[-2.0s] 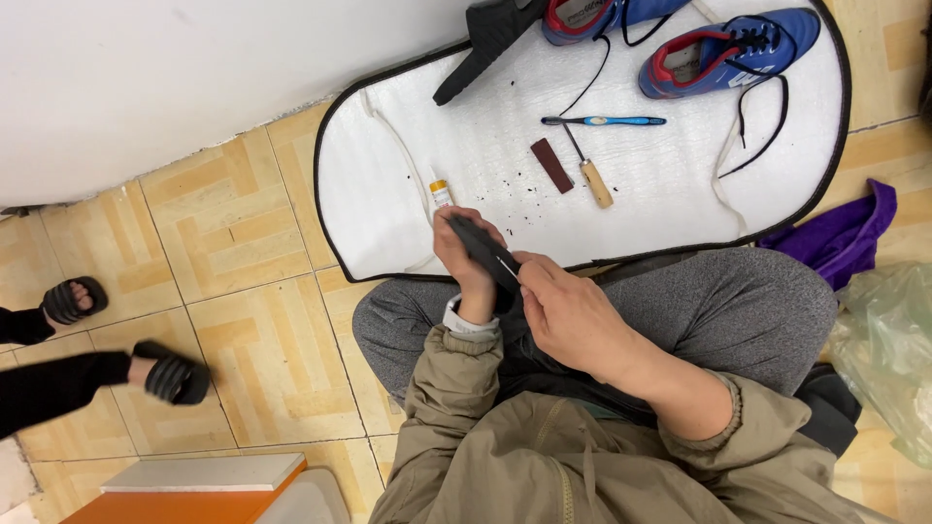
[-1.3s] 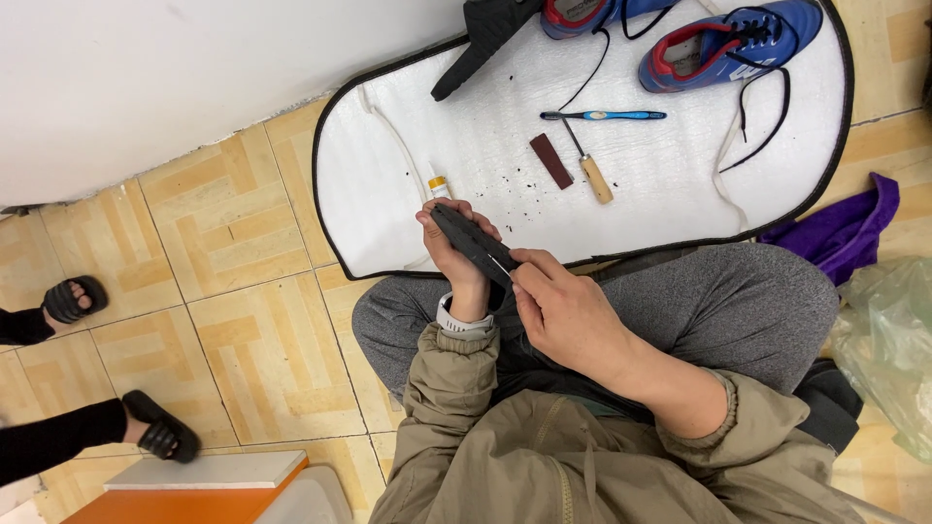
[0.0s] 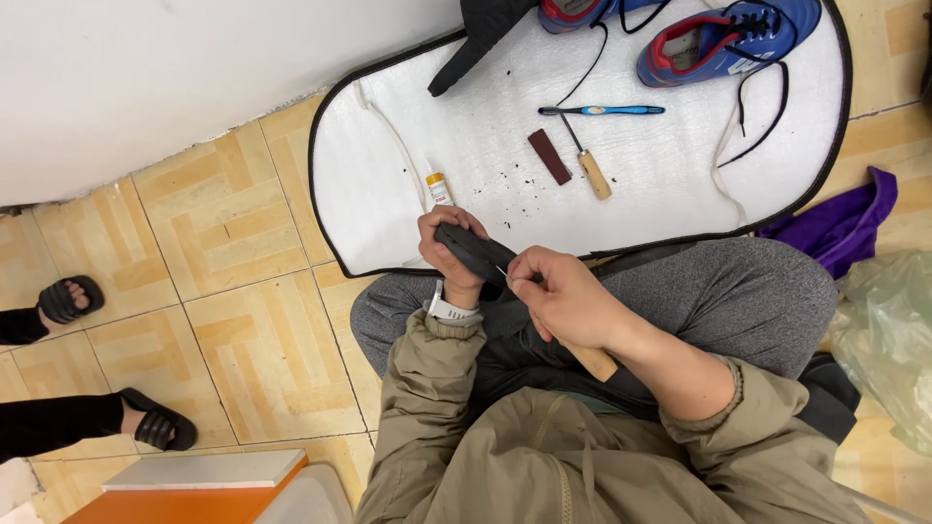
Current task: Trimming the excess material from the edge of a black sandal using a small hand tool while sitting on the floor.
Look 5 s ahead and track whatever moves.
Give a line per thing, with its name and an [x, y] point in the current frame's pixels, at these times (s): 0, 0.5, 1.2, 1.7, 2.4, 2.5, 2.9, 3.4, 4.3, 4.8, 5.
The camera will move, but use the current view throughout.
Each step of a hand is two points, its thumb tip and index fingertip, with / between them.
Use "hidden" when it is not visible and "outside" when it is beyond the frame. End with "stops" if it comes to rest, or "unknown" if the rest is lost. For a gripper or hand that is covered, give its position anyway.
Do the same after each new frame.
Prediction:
wooden-handled trimming tool: [565, 335] [548, 310] [501, 266] [500, 269] [499, 261] [499, 261] [555, 327] [559, 319] [515, 271] [496, 263] [500, 261]
left hand: [425, 247]/[456, 224] [424, 223]/[453, 213] [403, 210]/[432, 204] [402, 212]/[435, 205] [410, 212]/[440, 206] [412, 217]/[442, 209] [419, 235]/[445, 217] [440, 249]/[455, 222] [422, 211]/[458, 211] [412, 207]/[444, 208] [412, 208]/[451, 213]

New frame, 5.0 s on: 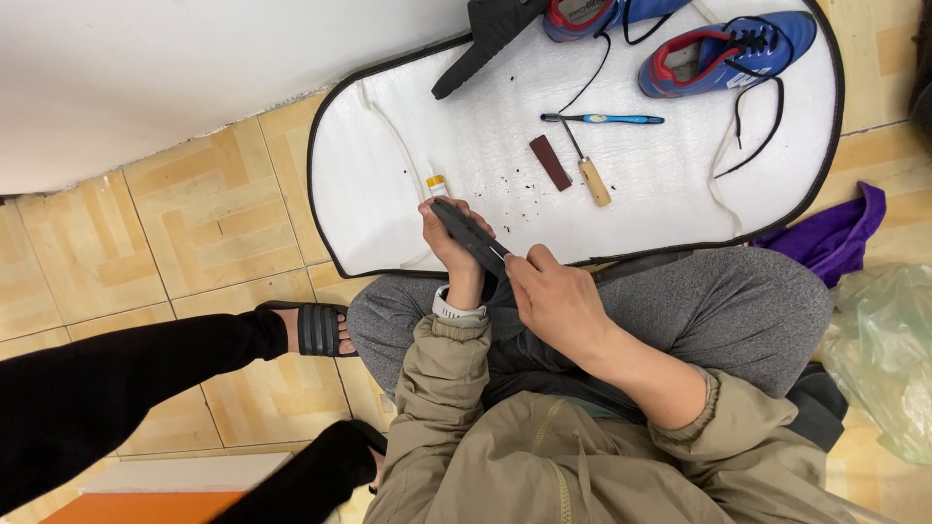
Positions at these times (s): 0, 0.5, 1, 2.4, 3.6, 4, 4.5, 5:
black slide sandal: [478, 243] [478, 247] [499, 233] [510, 228] [510, 237] [511, 239] [507, 241] [488, 229]
wooden-handled trimming tool: [504, 259] [503, 258] [561, 315] [567, 305] [515, 283] [509, 295] [503, 298] [514, 261]
left hand: [415, 204]/[453, 211] [426, 221]/[451, 212] [508, 273]/[453, 174] [531, 250]/[501, 200] [506, 238]/[508, 203] [508, 252]/[505, 202] [505, 255]/[500, 205] [508, 247]/[489, 201]
right hand: [515, 268]/[514, 271] [511, 264]/[509, 261] [527, 255]/[518, 260] [527, 253]/[521, 261] [585, 234]/[570, 213] outside outside [496, 282]/[511, 231]

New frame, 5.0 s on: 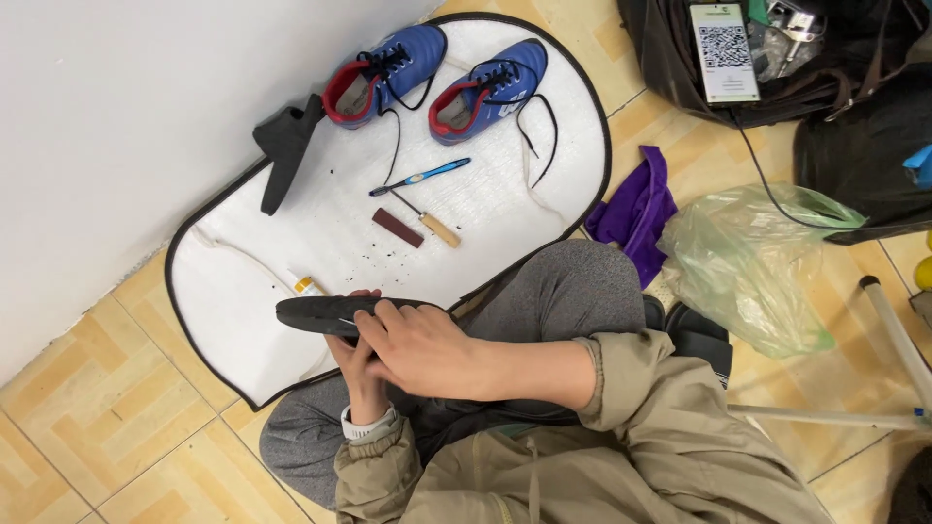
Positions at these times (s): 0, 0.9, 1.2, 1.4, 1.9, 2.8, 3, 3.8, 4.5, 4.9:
black slide sandal: [354, 316] [347, 314] [352, 314] [353, 303] [365, 298] [352, 315] [353, 318] [360, 314] [344, 303] [352, 305]
wooden-handled trimming tool: [379, 338] [431, 355] [437, 356] [442, 352] [440, 331] [377, 322] [388, 327] [377, 314] [439, 353] [437, 347]
left hand: [376, 324]/[347, 289] [387, 320]/[340, 300] [386, 314]/[339, 292] [383, 296]/[316, 273] [398, 314]/[363, 282] [386, 318]/[355, 310] [391, 325]/[354, 314] [397, 319]/[362, 313] [368, 299]/[305, 278] [394, 308]/[334, 281]
right hand: [371, 363]/[364, 314] [373, 322]/[371, 326] [378, 320]/[373, 336] [382, 314]/[378, 329] [387, 302]/[384, 315] [378, 318]/[372, 326] [379, 321]/[378, 331] [383, 317]/[390, 326] [382, 319]/[379, 330] [378, 316]/[375, 327]

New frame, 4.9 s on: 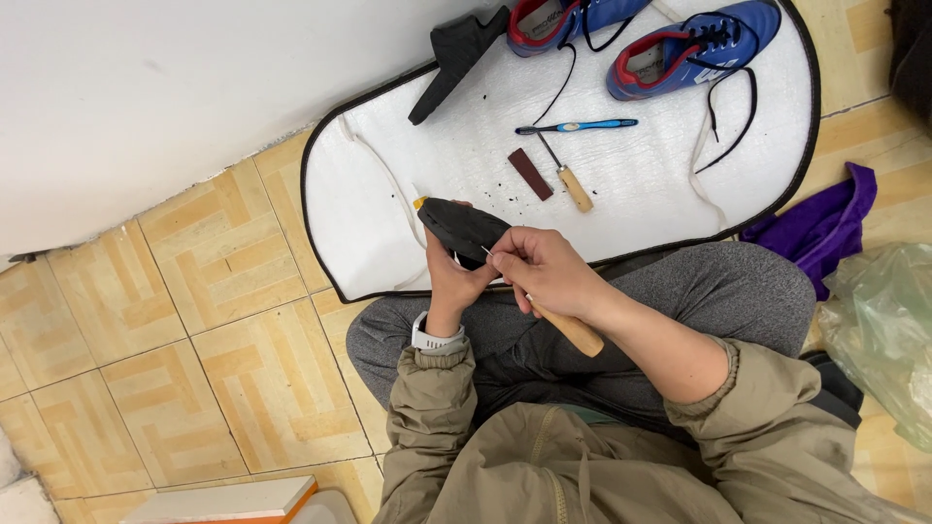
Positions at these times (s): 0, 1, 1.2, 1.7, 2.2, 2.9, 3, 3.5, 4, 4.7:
black slide sandal: [472, 237] [466, 238] [469, 238] [473, 245] [470, 259] [475, 263] [475, 262] [476, 263] [479, 263] [515, 274]
wooden-handled trimming tool: [549, 309] [548, 306] [550, 307] [511, 266] [503, 272] [559, 312] [557, 312] [500, 260] [552, 316] [568, 270]
left hand: [511, 255]/[462, 209] [507, 256]/[459, 216] [512, 260]/[466, 213] [504, 269]/[478, 234] [509, 284]/[469, 257] [520, 290]/[468, 263] [522, 288]/[469, 264] [512, 269]/[473, 265] [523, 286]/[471, 256] [545, 292]/[504, 266]
right hand: [500, 258]/[493, 268] [500, 258]/[486, 266] [503, 256]/[488, 264] [512, 264]/[507, 256] [505, 266]/[503, 275] [514, 269]/[512, 285] [514, 270]/[514, 285] [507, 265]/[516, 280] [508, 270]/[513, 279] [539, 242]/[541, 236]

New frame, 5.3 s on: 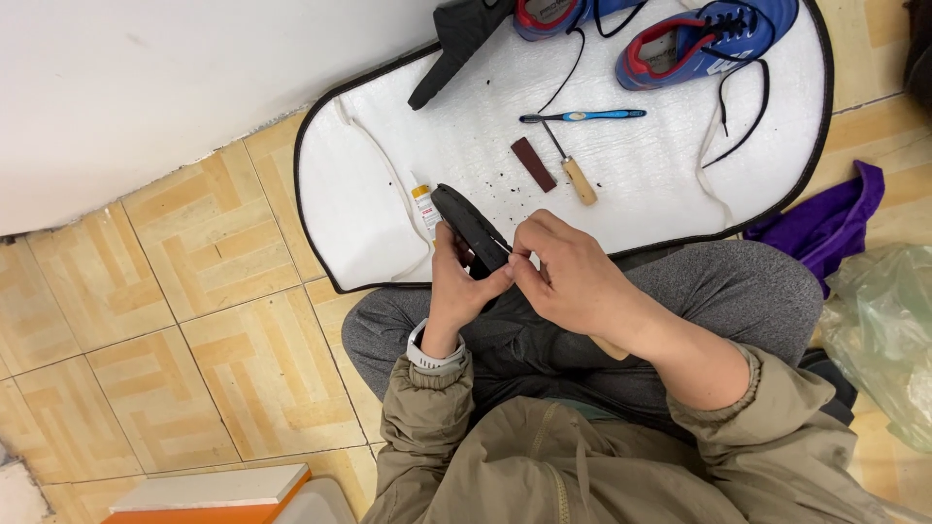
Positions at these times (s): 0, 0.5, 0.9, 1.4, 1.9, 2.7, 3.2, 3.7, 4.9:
black slide sandal: [482, 240] [480, 244] [491, 246] [465, 224] [465, 222] [471, 249] [470, 268] [457, 253] [458, 249]
wooden-handled trimming tool: [562, 298] [507, 255] [566, 310] [550, 288] [536, 286] [568, 311] [563, 286] [545, 316] [542, 319]
left hand: [516, 265]/[475, 235] [514, 257]/[476, 242] [524, 282]/[491, 246] [480, 258]/[475, 196] [486, 253]/[462, 182] [499, 280]/[478, 216] [460, 267]/[460, 219] [459, 266]/[450, 213] [432, 254]/[450, 209]
right hand: [514, 252]/[520, 267] [507, 253]/[517, 264] [517, 259]/[525, 270] [499, 236]/[505, 250] [486, 232]/[497, 246] [503, 252]/[503, 265] [507, 237]/[507, 252] [491, 266]/[497, 280] [493, 269]/[505, 283]

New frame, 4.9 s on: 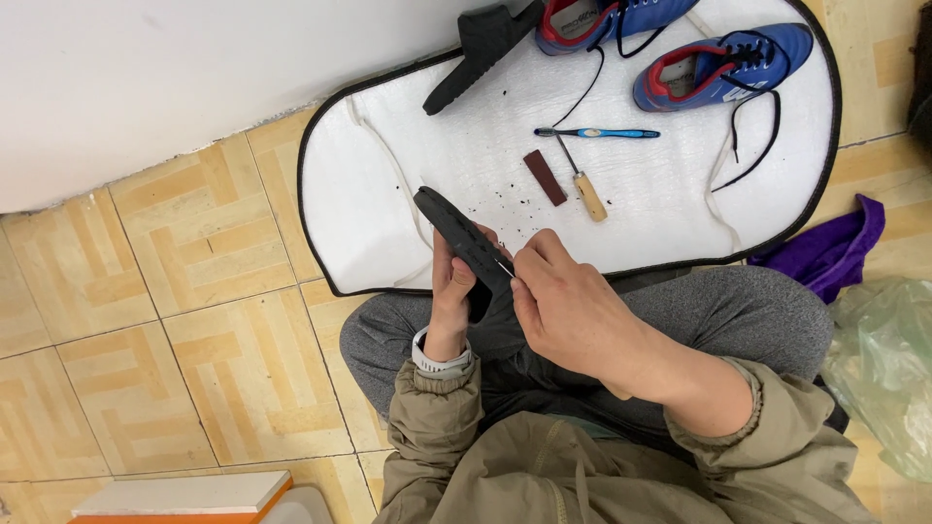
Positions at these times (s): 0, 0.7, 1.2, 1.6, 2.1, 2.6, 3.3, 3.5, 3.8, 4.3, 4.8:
black slide sandal: [475, 255] [479, 255] [487, 236] [484, 236] [482, 241] [492, 240] [485, 237] [489, 251] [486, 247] [486, 243] [488, 236]
wooden-handled trimming tool: [564, 330] [514, 269] [572, 326] [573, 319] [582, 331] [586, 323] [577, 309] stops
left hand: [450, 258]/[468, 214] [477, 271]/[445, 207] [527, 301]/[482, 211] [539, 283]/[468, 202] [509, 255]/[471, 206] [536, 296]/[479, 198] [524, 283]/[460, 199] [515, 289]/[484, 210] [514, 286]/[475, 211] [527, 288]/[472, 211] [536, 286]/[475, 208]
right hand: [517, 277]/[527, 292] [515, 270]/[524, 280] [516, 255]/[523, 270] [516, 249]/[523, 263] [522, 258]/[519, 282] [528, 253]/[524, 279] [520, 248]/[515, 268] [518, 257]/[509, 276] [520, 258]/[517, 274] [525, 257]/[522, 273] [523, 249]/[526, 262]

